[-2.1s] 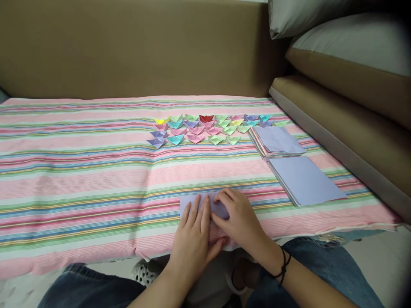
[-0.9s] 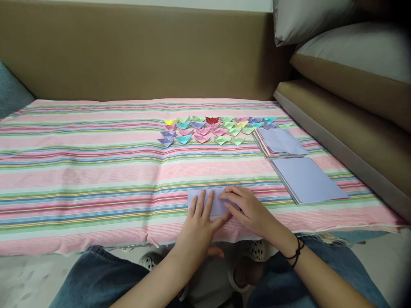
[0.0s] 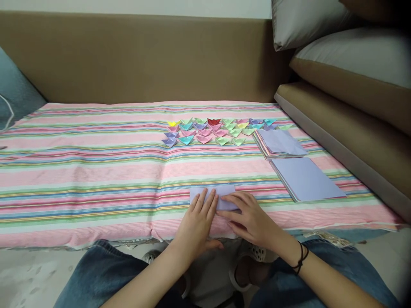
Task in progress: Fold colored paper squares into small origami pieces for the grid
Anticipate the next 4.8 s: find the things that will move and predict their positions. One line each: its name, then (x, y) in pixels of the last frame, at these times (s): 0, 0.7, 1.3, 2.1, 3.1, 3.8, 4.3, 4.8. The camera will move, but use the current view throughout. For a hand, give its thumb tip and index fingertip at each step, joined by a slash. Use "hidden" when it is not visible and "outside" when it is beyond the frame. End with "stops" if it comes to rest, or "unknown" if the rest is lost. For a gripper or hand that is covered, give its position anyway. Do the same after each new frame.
lavender paper square: (215, 198) (217, 200) (213, 201) (210, 201) (210, 220) (212, 221) (211, 210) (212, 187)
left hand: (225, 245)/(221, 197) (217, 247)/(234, 208) (214, 249)/(224, 209) (190, 239)/(192, 216) (208, 207)/(211, 210) (209, 211)/(210, 215) (189, 201)/(191, 205) (187, 190)/(188, 193)
right hand: (231, 221)/(217, 213) (238, 204)/(225, 192) (220, 203)/(207, 191) (219, 205)/(206, 196) (219, 205)/(214, 210) (222, 207)/(219, 214) (238, 193)/(237, 197) (224, 197)/(214, 186)

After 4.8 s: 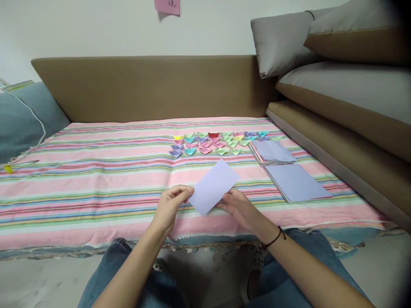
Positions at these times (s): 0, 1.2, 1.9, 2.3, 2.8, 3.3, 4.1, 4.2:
lavender paper square: (213, 187) (218, 188) (214, 192) (219, 198) (220, 217) (211, 195) (216, 194) (216, 194)
left hand: (193, 190)/(194, 192) (214, 194)/(211, 182) (204, 189)/(202, 195) (203, 198)/(207, 190) (203, 212)/(213, 202) (206, 188)/(206, 196) (213, 193)/(210, 199) (213, 193)/(210, 199)
right hand: (223, 194)/(215, 187) (225, 185)/(219, 184) (226, 191)/(225, 191) (234, 187)/(230, 189) (228, 202)/(223, 191) (227, 182)/(225, 173) (222, 189)/(228, 172) (222, 188)/(228, 172)

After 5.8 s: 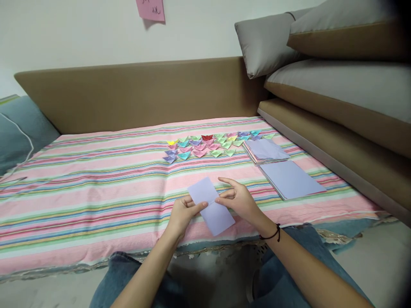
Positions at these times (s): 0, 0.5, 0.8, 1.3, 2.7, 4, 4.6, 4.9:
lavender paper square: (211, 206) (214, 215) (221, 211) (218, 206) (222, 205) (213, 207) (211, 205) (217, 206)
left hand: (210, 203)/(208, 199) (200, 200)/(193, 191) (206, 212)/(203, 207) (222, 230)/(218, 208) (216, 215)/(219, 213) (199, 227)/(208, 213) (207, 219)/(209, 220) (210, 225)/(214, 220)
right hand: (216, 199)/(218, 178) (218, 207)/(217, 181) (220, 201)/(219, 176) (216, 196)/(207, 175) (240, 209)/(236, 201) (225, 217)/(215, 205) (217, 219)/(217, 217) (228, 217)/(223, 219)

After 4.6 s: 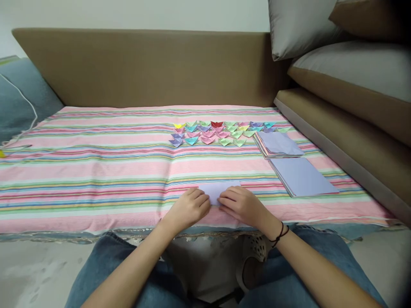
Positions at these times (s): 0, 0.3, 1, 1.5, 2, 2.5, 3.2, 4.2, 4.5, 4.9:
lavender paper square: (216, 192) (221, 194) (225, 191) stops
left hand: (211, 205)/(212, 206) (214, 211)/(217, 207) (212, 202)/(209, 194) (221, 214)/(229, 201) (229, 219)/(228, 200) (228, 219)/(227, 202) (230, 221)/(231, 204) (227, 225)/(230, 204) (227, 228)/(231, 204) (226, 233)/(231, 204)
right hand: (221, 206)/(221, 205) (232, 205)/(226, 207) (228, 201)/(231, 206) (229, 196)/(232, 203) (229, 197)/(233, 199) (229, 197)/(233, 199) (236, 196)/(235, 194) (234, 198)/(222, 194) (235, 200)/(222, 195) (236, 201)/(220, 193)

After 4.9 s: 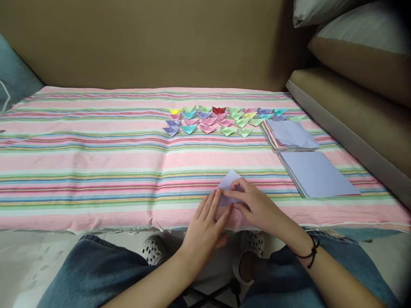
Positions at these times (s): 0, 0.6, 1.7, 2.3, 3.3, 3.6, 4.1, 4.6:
lavender paper square: (227, 188) (225, 191) (221, 193) (227, 219) (231, 221) (233, 220) (245, 215) (238, 219)
left hand: (224, 235)/(232, 204) (225, 231)/(223, 207) (206, 204)/(209, 204) (217, 190)/(214, 190) (222, 196)/(219, 197) (220, 196)/(219, 198) (209, 190)/(206, 195) (222, 197)/(206, 181)
right hand: (238, 202)/(219, 191) (238, 200)/(217, 190) (225, 209)/(215, 196) (227, 198)/(224, 193) (220, 198)/(219, 204) (220, 197)/(219, 201) (230, 195)/(229, 199) (224, 198)/(222, 203)

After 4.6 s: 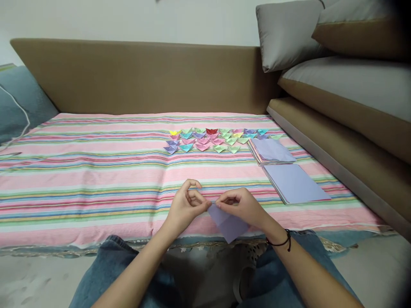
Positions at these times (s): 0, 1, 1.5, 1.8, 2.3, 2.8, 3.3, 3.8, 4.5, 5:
lavender paper square: (229, 222) (212, 192) (208, 208) (211, 208) (221, 229) (222, 230) (225, 216) (217, 222) (214, 209) (214, 203)
left hand: (215, 203)/(202, 190) (184, 182)/(172, 176) (191, 201)/(195, 201) (206, 221)/(209, 205) (215, 221)/(215, 221) (211, 215)/(214, 220) (200, 199)/(199, 206) (205, 195)/(203, 199) (210, 240)/(220, 214) (210, 216)/(210, 216)
right hand: (217, 204)/(215, 210) (229, 194)/(228, 191) (222, 218)/(216, 221) (225, 209)/(216, 209) (216, 214)/(217, 219) (219, 214)/(217, 221) (225, 201)/(227, 207) (215, 210)/(219, 207) (222, 202)/(218, 199) (224, 214)/(219, 217)

